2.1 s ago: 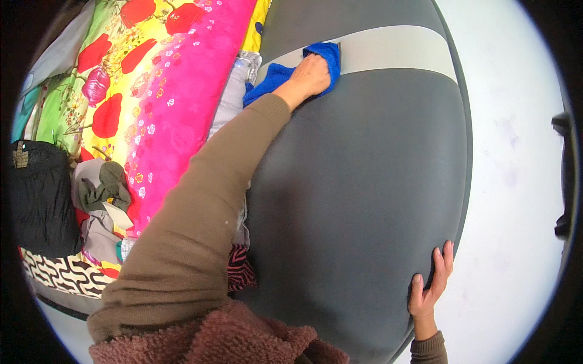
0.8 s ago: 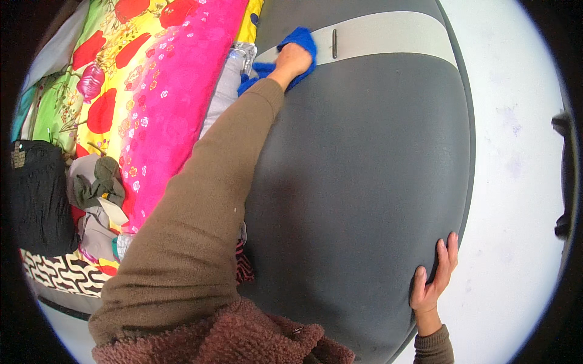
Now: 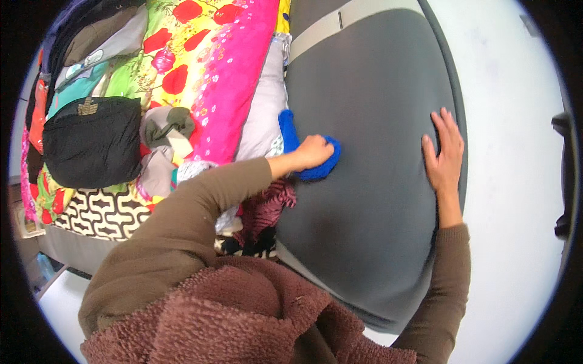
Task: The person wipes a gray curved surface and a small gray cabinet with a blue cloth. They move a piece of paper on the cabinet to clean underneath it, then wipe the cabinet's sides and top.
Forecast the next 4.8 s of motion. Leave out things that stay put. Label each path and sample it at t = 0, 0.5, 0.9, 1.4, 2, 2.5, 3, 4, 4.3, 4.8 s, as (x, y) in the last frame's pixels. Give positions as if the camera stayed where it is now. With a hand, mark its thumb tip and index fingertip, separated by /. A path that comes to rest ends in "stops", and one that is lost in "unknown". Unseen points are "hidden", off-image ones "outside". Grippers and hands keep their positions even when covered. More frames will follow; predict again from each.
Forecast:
blue cloth: (308, 155) (315, 152) (291, 202) (294, 259) (328, 199) (332, 59) (326, 40) (321, 38) (318, 50) (296, 56)
left hand: (329, 141)/(321, 145) (345, 148)/(344, 136) (315, 215)/(314, 210) (297, 238)/(316, 243) (340, 185)/(356, 158) (339, 49)/(344, 52) (343, 38)/(339, 41) (334, 38)/(334, 37) (332, 43)/(331, 42) (321, 46)/(320, 47)
right hand: (427, 138)/(435, 115) (432, 133)/(440, 113) (427, 126)/(435, 104) (425, 120)/(433, 101) (426, 134)/(434, 115) (412, 36)/(412, 24) (404, 34)/(408, 18) (400, 30)/(407, 17) stops

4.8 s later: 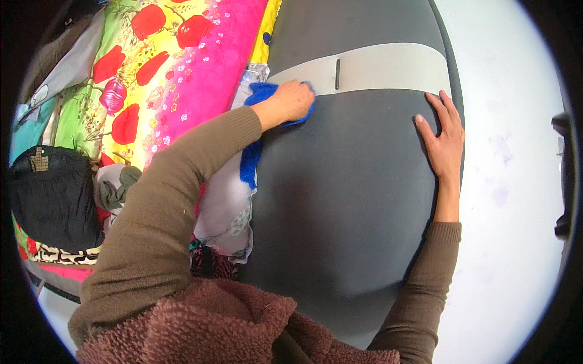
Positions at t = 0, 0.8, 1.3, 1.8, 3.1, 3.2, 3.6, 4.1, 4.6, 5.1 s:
blue cloth: (270, 111) (325, 141) (328, 162) (398, 126) (384, 154) (386, 155) (382, 157) stops
left hand: (304, 101)/(301, 100) (366, 136)/(370, 132) (365, 162)/(365, 156) (434, 111)/(434, 98) (386, 110)/(383, 95) (385, 107)/(382, 94) (384, 104)/(381, 94) (383, 102)/(380, 95) (365, 87)/(367, 92) (388, 103)/(385, 95)
right hand: (417, 118)/(430, 96) (437, 113)/(430, 100) (430, 110)/(430, 94) (438, 112)/(445, 84) (430, 114)/(431, 106) (431, 114)/(431, 106) (433, 111)/(431, 106) (435, 109)/(431, 105) stops

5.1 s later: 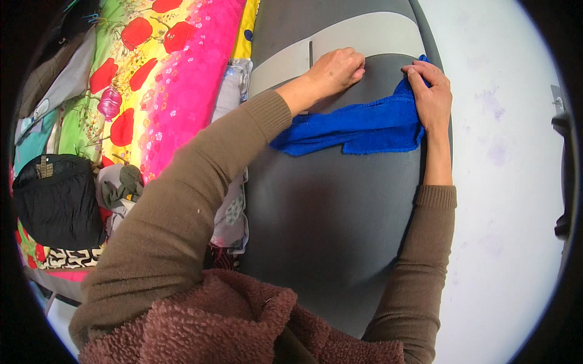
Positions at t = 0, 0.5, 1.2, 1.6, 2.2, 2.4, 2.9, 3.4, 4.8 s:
left hand: (363, 74)/(358, 66) (361, 73)/(356, 65) (327, 99)/(323, 93) (341, 96)/(339, 89) (339, 96)/(335, 90) (346, 94)/(340, 87) (308, 64)/(303, 61) (309, 60)/(305, 60) (308, 57)/(305, 60)

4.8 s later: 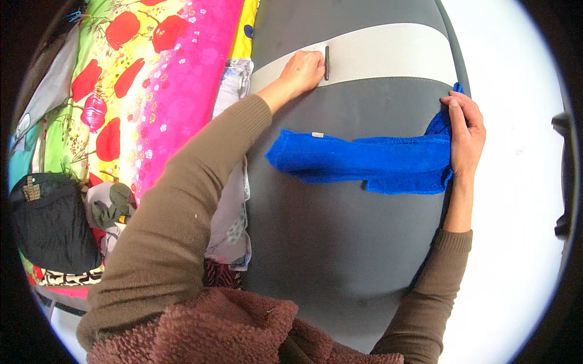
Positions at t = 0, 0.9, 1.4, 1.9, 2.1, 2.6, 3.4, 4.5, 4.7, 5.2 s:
blue cloth: (372, 161) (372, 162) (372, 163) (370, 162) (372, 161) (388, 158) (434, 18) (425, 39) outside (337, 112)
left hand: (320, 63)/(316, 66) (316, 49)/(307, 49) (316, 48)/(314, 54) (317, 48)/(315, 54) (307, 58)/(301, 57) (326, 173)/(321, 145) (447, 25)/(448, 7) (429, 57)/(425, 29) (409, 6)/outside (349, 124)/(343, 100)
right hand: (453, 101)/(446, 98) (453, 102)/(446, 99) (454, 102)/(447, 100) (453, 102)/(445, 101) (453, 102)/(445, 101) (468, 99)/(462, 88) (488, 115)/(468, 95) (487, 109)/(463, 95) (485, 106)/(459, 95) (479, 98)/(454, 91)

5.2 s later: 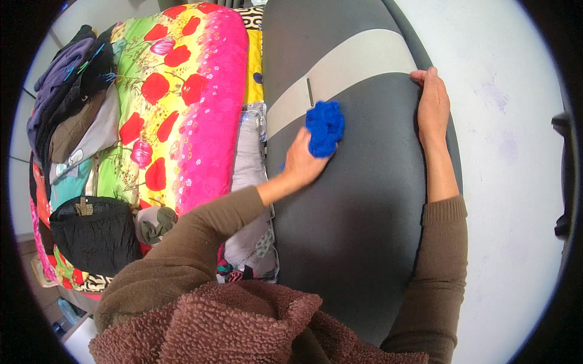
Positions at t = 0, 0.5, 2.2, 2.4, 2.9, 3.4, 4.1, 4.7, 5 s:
blue cloth: (322, 129) (295, 56) (278, 92) (281, 124) (289, 124) (291, 120) (291, 111) stops
left hand: (334, 136)/(326, 118) (305, 58)/(292, 57) (286, 90)/(274, 87) (296, 126)/(275, 119) (308, 103)/(283, 95) (309, 96)/(291, 88) (302, 85)/(291, 88) (306, 86)/(296, 89) (309, 84)/(307, 93)
right hand: (433, 70)/(414, 76) (428, 71)/(413, 78) (411, 76)/(417, 76) stops

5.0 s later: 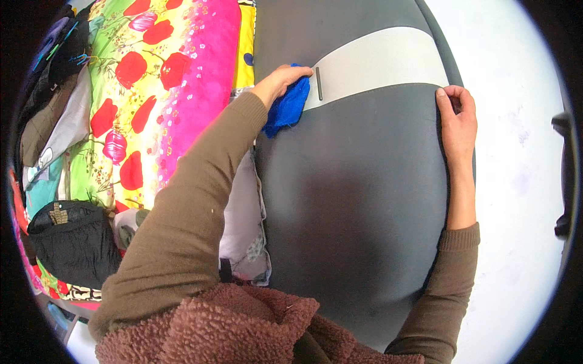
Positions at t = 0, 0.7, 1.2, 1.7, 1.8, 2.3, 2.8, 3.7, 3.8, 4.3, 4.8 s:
blue cloth: (289, 102) (319, 120) (290, 77) (264, 155) (275, 176) (279, 136) (286, 97) (264, 142) (263, 143) (257, 124) (273, 257)
left hand: (312, 72)/(307, 81) (342, 135)/(321, 104) (298, 52)/(282, 48) (268, 142)/(263, 132) (279, 162)/(272, 146) (275, 106)/(262, 104) (318, 83)/(307, 74) (272, 135)/(267, 128) (275, 124)/(269, 118) (271, 107)/(261, 110) (306, 260)/(292, 246)
right hand: (441, 91)/(444, 91) (446, 92)/(447, 91) (451, 95)/(457, 94) (450, 92)/(455, 91) (450, 91)/(455, 91) (451, 92)/(457, 91) (452, 91)/(460, 88) (445, 91)/(450, 91) (444, 91)/(450, 92) (449, 87)/(457, 85) (441, 80)/(446, 79)

